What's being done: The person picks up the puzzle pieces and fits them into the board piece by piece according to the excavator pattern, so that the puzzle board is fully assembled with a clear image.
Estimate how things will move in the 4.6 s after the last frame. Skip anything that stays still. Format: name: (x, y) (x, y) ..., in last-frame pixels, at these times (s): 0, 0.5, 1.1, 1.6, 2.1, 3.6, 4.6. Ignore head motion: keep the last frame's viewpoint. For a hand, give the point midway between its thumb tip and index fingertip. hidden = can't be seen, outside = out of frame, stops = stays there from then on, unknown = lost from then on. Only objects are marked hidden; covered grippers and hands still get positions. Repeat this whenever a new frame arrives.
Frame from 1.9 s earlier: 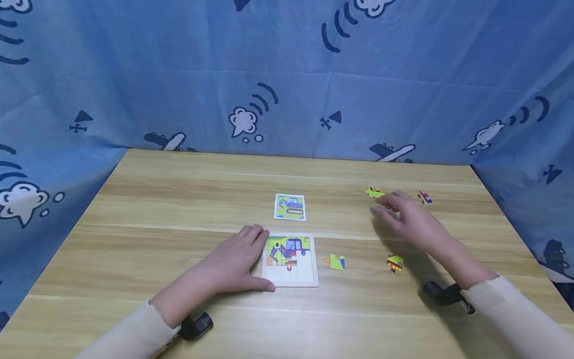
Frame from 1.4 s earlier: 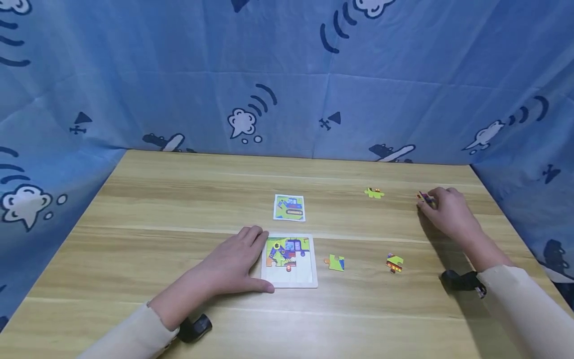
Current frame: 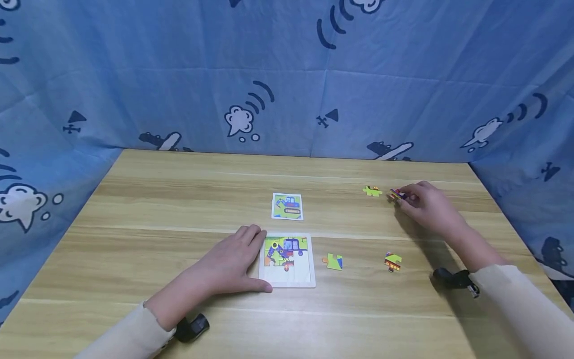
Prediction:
purple and red puzzle piece: (396, 196) (342, 216) (307, 253) (301, 257) stops
right hand: (409, 199) (354, 220) (321, 255) (313, 261) (313, 261) (321, 260) (345, 262)

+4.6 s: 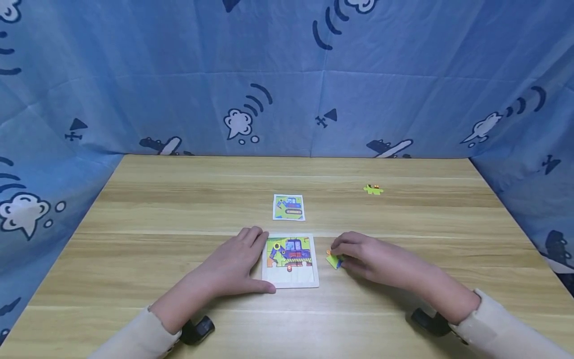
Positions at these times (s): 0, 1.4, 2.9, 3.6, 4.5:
green puzzle piece with blue corner: (334, 259) (303, 261) (272, 276) stops
right hand: (347, 261) (315, 265) (287, 281) (286, 282) (315, 245)

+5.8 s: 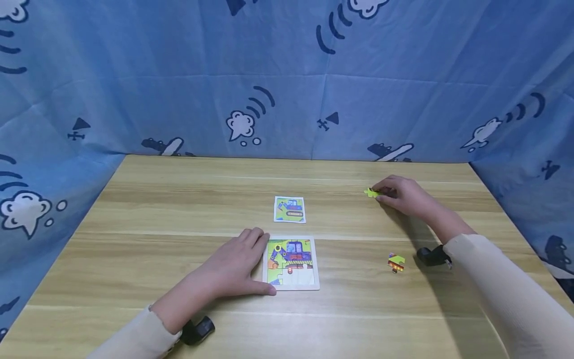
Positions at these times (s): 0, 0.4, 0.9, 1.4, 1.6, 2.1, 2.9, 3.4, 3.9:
lime green puzzle piece with tabs: (372, 193) (372, 194) (373, 194) (370, 192) (361, 197) (323, 229) (289, 274) stops
right hand: (384, 194) (385, 194) (386, 195) (385, 195) (375, 201) (337, 233) (303, 276) (301, 279) (301, 280)

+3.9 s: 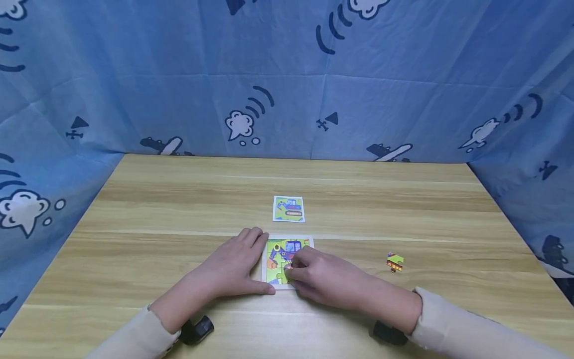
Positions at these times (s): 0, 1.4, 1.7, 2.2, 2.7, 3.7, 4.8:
right hand: (300, 280) (309, 278) (349, 267) (402, 265) (404, 260) (398, 260) (396, 260)

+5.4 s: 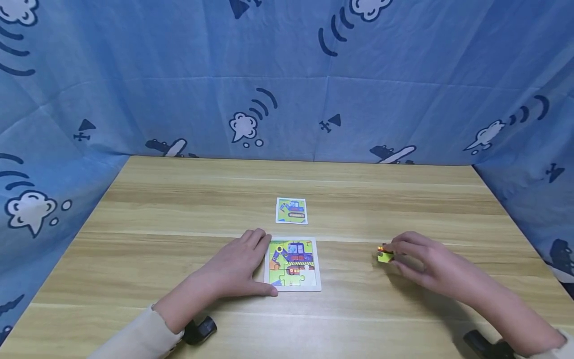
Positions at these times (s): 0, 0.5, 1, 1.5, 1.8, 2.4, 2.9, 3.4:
green puzzle piece with orange tracks: (385, 253) (363, 262) (331, 272) (310, 277) stops
right hand: (398, 262) (374, 268) (344, 277) (322, 281) (318, 280) (318, 281) (318, 281) (316, 267)

